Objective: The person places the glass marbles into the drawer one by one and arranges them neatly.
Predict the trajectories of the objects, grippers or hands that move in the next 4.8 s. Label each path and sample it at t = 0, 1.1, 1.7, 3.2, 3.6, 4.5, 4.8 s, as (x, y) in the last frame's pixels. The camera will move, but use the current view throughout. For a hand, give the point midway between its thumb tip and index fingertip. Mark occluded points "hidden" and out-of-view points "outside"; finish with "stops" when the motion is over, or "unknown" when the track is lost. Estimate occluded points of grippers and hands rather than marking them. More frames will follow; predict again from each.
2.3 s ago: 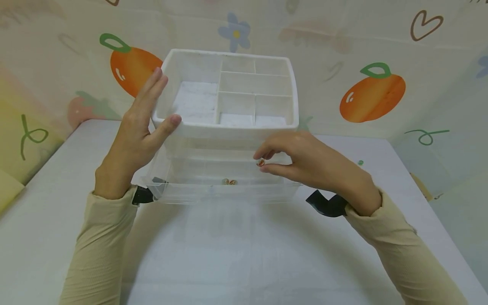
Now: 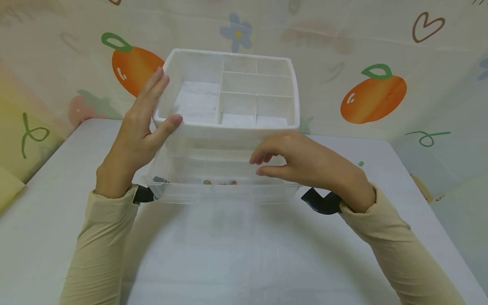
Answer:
right hand: (251, 171) (283, 161) (304, 167) (331, 179) (337, 176) (348, 177) (349, 178)

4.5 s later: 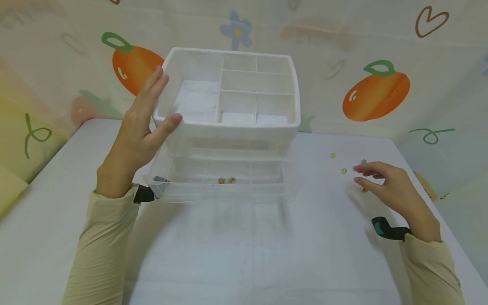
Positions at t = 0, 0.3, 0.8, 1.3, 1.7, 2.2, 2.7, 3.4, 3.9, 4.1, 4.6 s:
red glass marble: (364, 189) (364, 189) hidden hidden hidden (364, 189) (363, 187) (362, 184) (359, 181) (358, 180) (354, 179)
right hand: (350, 175) (351, 177) (353, 181) (355, 185) (356, 188) (355, 190) (353, 188) (351, 186) (348, 183) (347, 182) (345, 180)

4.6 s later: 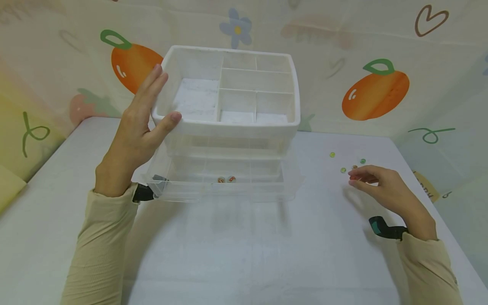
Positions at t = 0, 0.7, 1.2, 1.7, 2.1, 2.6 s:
red glass marble: (354, 178) (350, 176) (347, 175) (345, 176) (344, 176) (340, 173)
right hand: (344, 180) (341, 179) (338, 179) (337, 180) (336, 180) (331, 176)

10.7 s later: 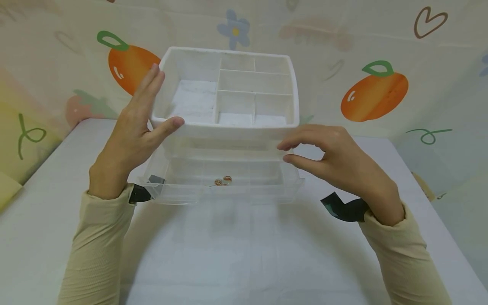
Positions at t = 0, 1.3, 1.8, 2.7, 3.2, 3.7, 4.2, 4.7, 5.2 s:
right hand: (279, 156) (305, 159) (317, 154) (326, 155) (329, 157) (330, 160) (332, 163) (332, 166) (334, 169)

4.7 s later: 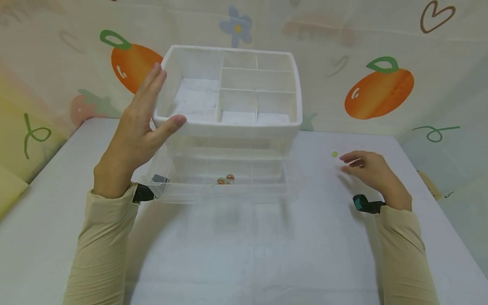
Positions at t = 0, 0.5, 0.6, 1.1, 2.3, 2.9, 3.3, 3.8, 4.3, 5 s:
yellow-green glass marble: hidden hidden hidden (345, 169) (342, 169) (341, 167) (340, 165) (339, 163) (337, 159) (334, 153)
right hand: (335, 165) (338, 168) (338, 168) (338, 171) (333, 170) (333, 167) (332, 166) (330, 165) (328, 161) (326, 155)

